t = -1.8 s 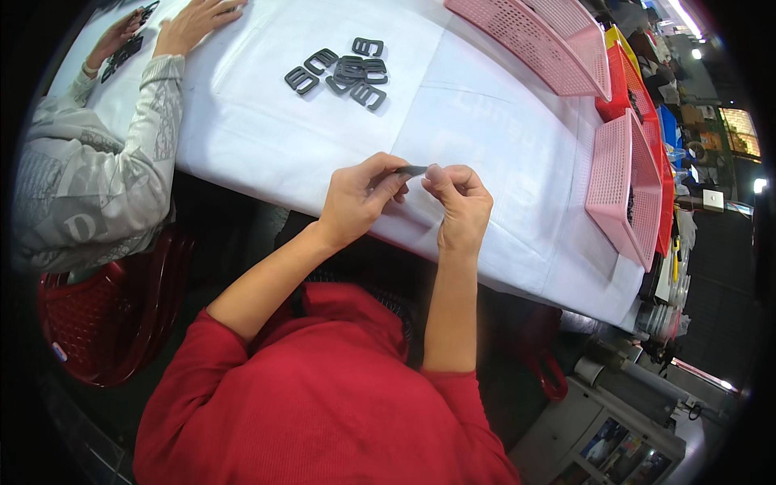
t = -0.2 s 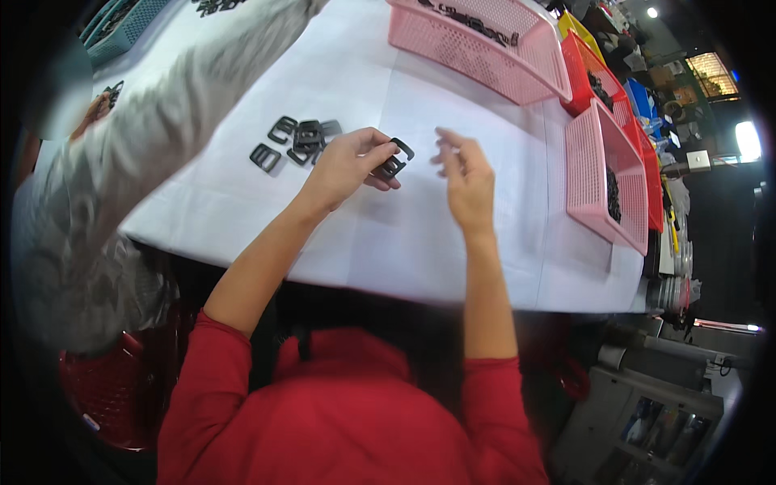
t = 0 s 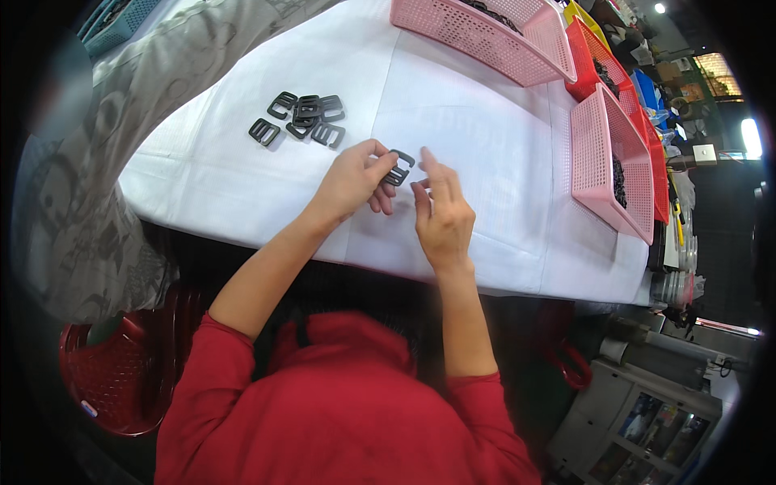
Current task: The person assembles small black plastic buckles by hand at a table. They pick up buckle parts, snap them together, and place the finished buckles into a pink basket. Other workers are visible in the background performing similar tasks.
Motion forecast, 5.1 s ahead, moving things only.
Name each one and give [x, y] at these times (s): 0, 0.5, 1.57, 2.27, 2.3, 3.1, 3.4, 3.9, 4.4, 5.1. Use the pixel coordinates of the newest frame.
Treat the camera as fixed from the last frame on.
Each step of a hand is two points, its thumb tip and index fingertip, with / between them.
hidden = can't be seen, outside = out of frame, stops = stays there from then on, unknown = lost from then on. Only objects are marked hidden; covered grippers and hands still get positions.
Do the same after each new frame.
black plastic buckle: [398, 169] [387, 157] [388, 165] [390, 163] [387, 160] [387, 161] [389, 161] [402, 155] hidden hidden
black plastic buckle: [331, 108] [331, 108] [331, 108] [331, 108] [331, 108] [331, 108] [331, 108] [331, 108] [335, 108] [396, 159]
left hand: [396, 155]/[393, 166] [383, 147]/[383, 159] [381, 153]/[392, 160] [385, 165]/[388, 178] [384, 162]/[386, 176] [381, 159]/[383, 177] [383, 157]/[383, 175] [374, 156]/[376, 166] [330, 116]/[319, 99] [391, 146]/[392, 157]
right hand: [421, 180]/[423, 151] [404, 166]/[400, 145] [396, 173]/[399, 166] [397, 159]/[396, 166] [394, 153]/[391, 163] [393, 138]/[386, 160] [398, 139]/[390, 158] [420, 143]/[415, 148] outside [420, 146]/[401, 144]

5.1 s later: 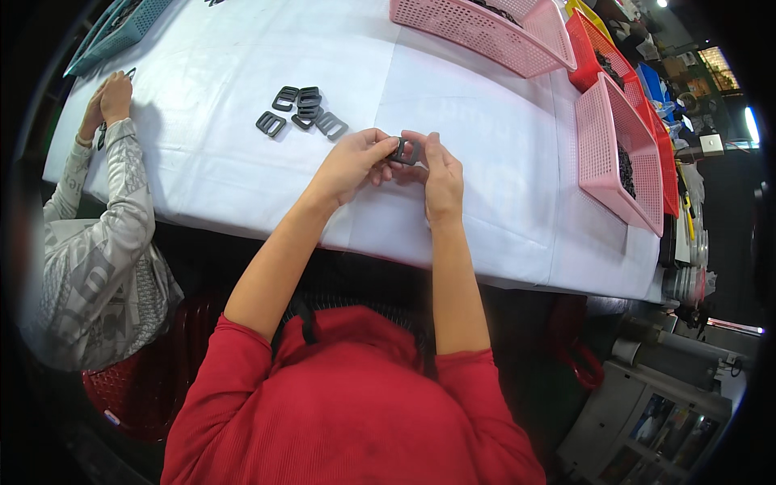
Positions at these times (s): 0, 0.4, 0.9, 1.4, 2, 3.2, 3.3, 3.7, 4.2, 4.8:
black plastic buckle: [401, 150] [405, 164] [406, 164] [405, 162] [398, 146] [384, 148] [379, 146] [369, 141] [383, 135] outside
left hand: [396, 138]/[398, 149] [398, 149]/[399, 162] [395, 145]/[397, 160] [397, 143]/[398, 158] [391, 134]/[397, 148] [374, 133]/[383, 160] [372, 131]/[380, 155] [362, 129]/[369, 154] [371, 136]/[380, 153] [351, 140]/[350, 122]
right hand: [424, 137]/[407, 136] [405, 143]/[403, 154] [406, 146]/[405, 152] [412, 139]/[406, 152] [413, 151]/[403, 137] [403, 157]/[397, 131] [399, 154]/[393, 129] [388, 146]/[382, 134] [387, 133]/[380, 137] outside

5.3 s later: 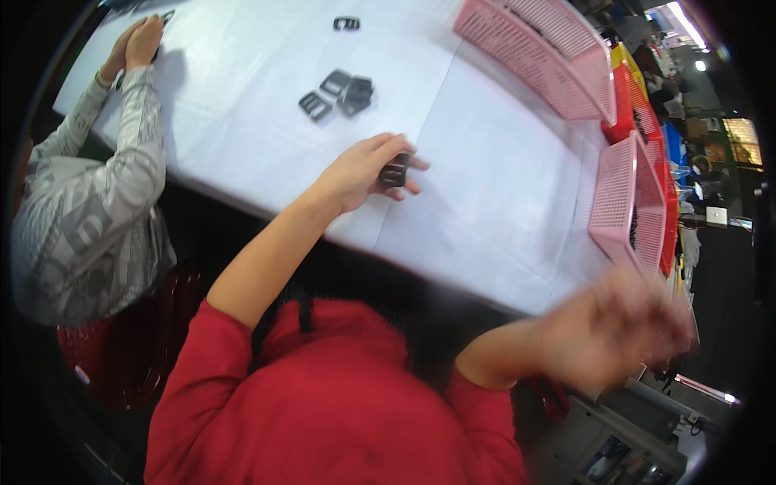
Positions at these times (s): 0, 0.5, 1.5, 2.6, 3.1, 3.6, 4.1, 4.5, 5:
black plastic buckle: [394, 170] [436, 194] [429, 194] hidden [439, 187] [432, 172] [413, 150] [414, 146] [410, 141]
left hand: [407, 144]/[416, 149] [437, 204]/[441, 197] [423, 207]/[429, 176] [416, 187]/[433, 173] [418, 190]/[432, 176] [429, 166]/[425, 172] [413, 136]/[411, 152] [412, 135]/[411, 149] [406, 129]/[410, 144]
right hand: [655, 337]/[677, 332] outside [618, 467]/[650, 434] [446, 191]/[447, 179] [451, 192]/[449, 185] [467, 183]/[472, 183] [427, 184]/[428, 146] [425, 184]/[427, 143] [446, 169]/[445, 148]

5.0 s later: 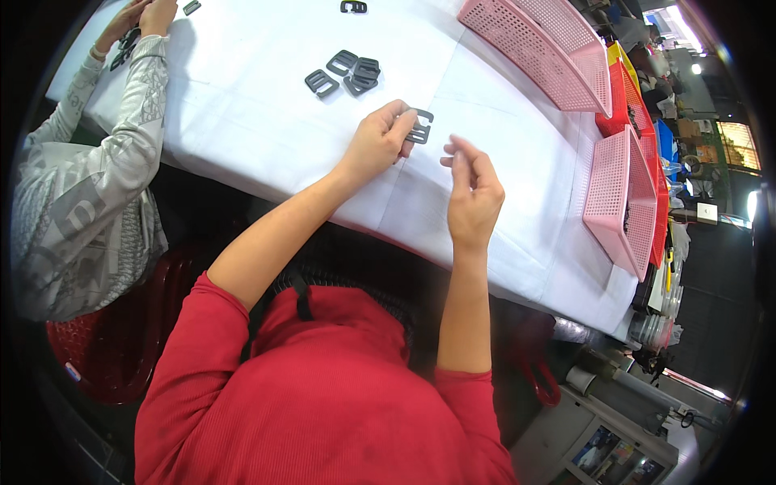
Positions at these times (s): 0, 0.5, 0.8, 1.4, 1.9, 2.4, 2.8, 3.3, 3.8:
black plastic buckle: [418, 126] [462, 104] [572, 34] hidden hidden hidden hidden hidden hidden
black plastic buckle: [366, 69] [366, 69] [366, 73] [431, 116] [430, 146] [425, 139] [436, 148] [434, 136] [422, 126]
left hand: [414, 114]/[416, 129] [412, 115]/[414, 116] [362, 86]/[360, 64] [424, 98]/[427, 110] [430, 130]/[429, 143] [423, 120]/[421, 138] [434, 134]/[430, 148] [430, 133]/[429, 134] [421, 117]/[422, 127]
right hand: [453, 155]/[452, 134] [481, 84]/[458, 82] [577, 15]/[572, 21] [478, 95]/[465, 88] [437, 125]/[429, 137] [442, 121]/[431, 136] [458, 108]/[440, 141] [461, 108]/[442, 110] [439, 114]/[427, 114]

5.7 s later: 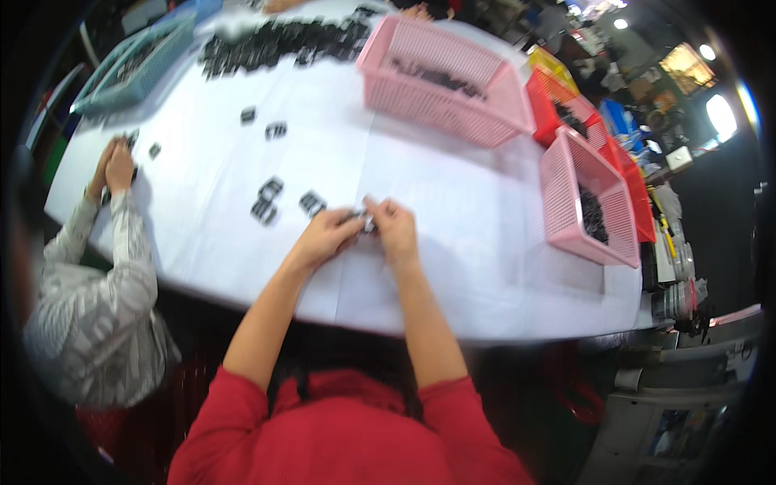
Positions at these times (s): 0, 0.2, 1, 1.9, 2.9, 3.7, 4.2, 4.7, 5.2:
black plastic buckle: [363, 222] [341, 221] [340, 212] [350, 215] [389, 178] hidden hidden hidden hidden
black plastic buckle: [313, 204] [313, 204] [313, 204] [313, 204] [313, 204] [345, 220] [358, 248] [348, 247] [350, 263]
left hand: [357, 217]/[356, 226] [338, 204]/[338, 219] [336, 205]/[334, 219] [337, 203]/[343, 219] [307, 205]/[301, 199] [340, 212]/[348, 201] [350, 239]/[353, 251] [342, 230]/[350, 247] [350, 240]/[358, 258]
right hand: [362, 202]/[367, 218] [348, 211]/[345, 220] [352, 207]/[350, 210] [387, 190]/[353, 208] [409, 166]/[402, 167] [370, 229]/[358, 207] [403, 249]/[412, 222] [556, 429]/[582, 405] [374, 262]/[363, 252]

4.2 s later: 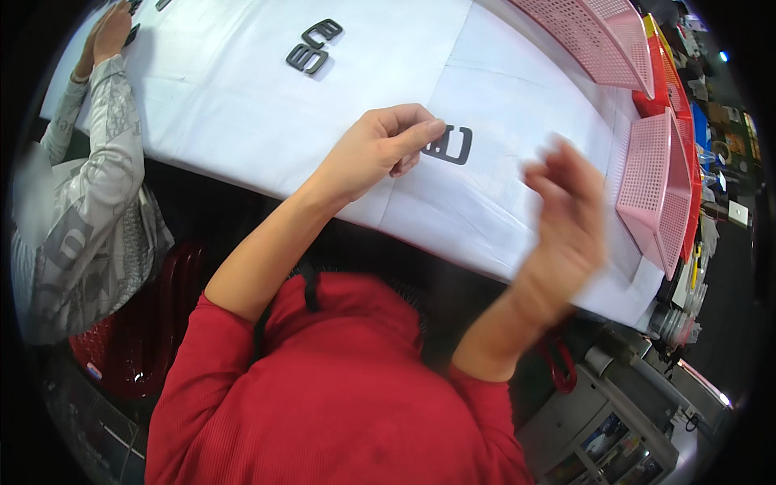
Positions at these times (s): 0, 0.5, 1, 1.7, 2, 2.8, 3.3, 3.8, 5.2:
black plastic buckle: [447, 142] [433, 137] [427, 158] [427, 142] [432, 146] [435, 163] [435, 147] [458, 111] [488, 43]
left hand: [438, 127]/[435, 142] [431, 110]/[433, 136] [437, 128]/[438, 154] [439, 115]/[438, 140] [437, 117]/[440, 140] [431, 167]/[436, 159] [426, 145]/[432, 146] [454, 97]/[457, 104] [483, 34]/[475, 53]

